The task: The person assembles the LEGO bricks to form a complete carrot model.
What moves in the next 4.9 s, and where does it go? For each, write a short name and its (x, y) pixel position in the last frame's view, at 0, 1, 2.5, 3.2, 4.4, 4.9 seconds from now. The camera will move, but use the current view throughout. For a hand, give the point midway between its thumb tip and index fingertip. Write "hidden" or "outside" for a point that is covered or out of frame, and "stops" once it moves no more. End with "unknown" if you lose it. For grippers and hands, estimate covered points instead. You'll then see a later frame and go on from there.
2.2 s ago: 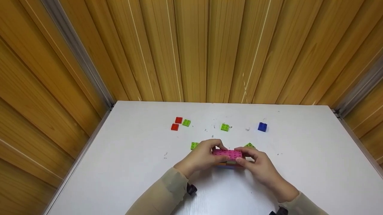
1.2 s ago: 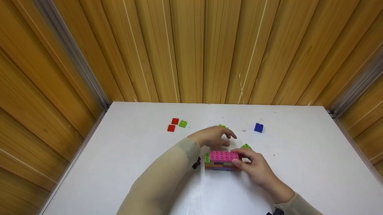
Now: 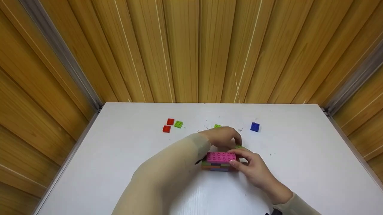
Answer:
lime green 2x2 LEGO brick: (241, 147) (220, 137) (217, 154) stops
left hand: (241, 150) (222, 139) (220, 157) stops

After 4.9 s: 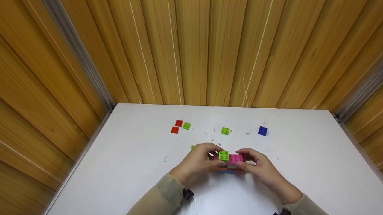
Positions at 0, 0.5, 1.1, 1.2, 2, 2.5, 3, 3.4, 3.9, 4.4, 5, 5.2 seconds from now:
blue 2x2 LEGO brick: (263, 131) (263, 131) (263, 131) (263, 131) (260, 132) (257, 134) (252, 140) (243, 149) (236, 155) stops
right hand: (240, 158) (262, 139) (272, 130) (271, 131) (265, 133) (262, 136) (257, 141) (249, 150) (242, 156) (238, 158) stops

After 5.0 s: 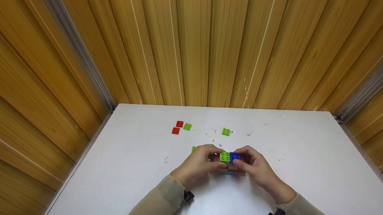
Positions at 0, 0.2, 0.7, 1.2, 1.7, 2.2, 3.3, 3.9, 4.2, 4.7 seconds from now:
red 2x2 LEGO brick: (175, 131) (175, 131) (175, 131) (175, 131) (175, 131) (175, 131) (175, 130) (179, 130) (184, 134) (200, 142)
left hand: (230, 162) (230, 163) (230, 162) (229, 160) (203, 135) (182, 131) (180, 132) (184, 132) (190, 137) (207, 146)

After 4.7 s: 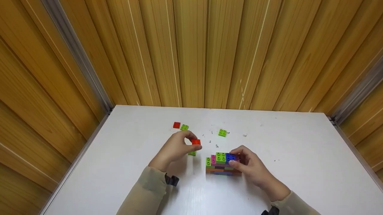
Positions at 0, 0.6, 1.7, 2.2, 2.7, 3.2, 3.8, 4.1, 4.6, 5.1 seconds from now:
red 2x2 LEGO brick: (196, 143) (212, 152) (216, 155) stops
left hand: (203, 146) (218, 157) (223, 160) (223, 160) (224, 164) stops
right hand: (232, 159) (232, 160) (232, 160) (232, 160) (232, 160) (235, 141) (229, 133) (227, 133) (228, 137) (231, 136)

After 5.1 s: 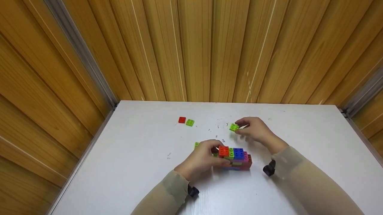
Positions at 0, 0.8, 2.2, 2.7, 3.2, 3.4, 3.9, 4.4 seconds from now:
lime green 2x2 LEGO brick: (234, 127) (248, 138) (245, 151) stops
left hand: (232, 159) (233, 159) (233, 160) (232, 160) (232, 159) (227, 157) (207, 148) (202, 149)
right hand: (238, 130) (252, 141) (247, 154) (245, 154) (243, 158) stops

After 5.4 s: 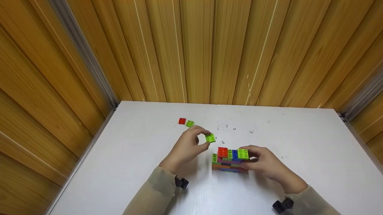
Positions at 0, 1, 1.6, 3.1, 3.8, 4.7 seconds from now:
lime green 2x2 LEGO brick: (210, 138) (231, 149) (233, 152) stops
left hand: (213, 142) (234, 152) (235, 155) (238, 156) (220, 138) (184, 120)

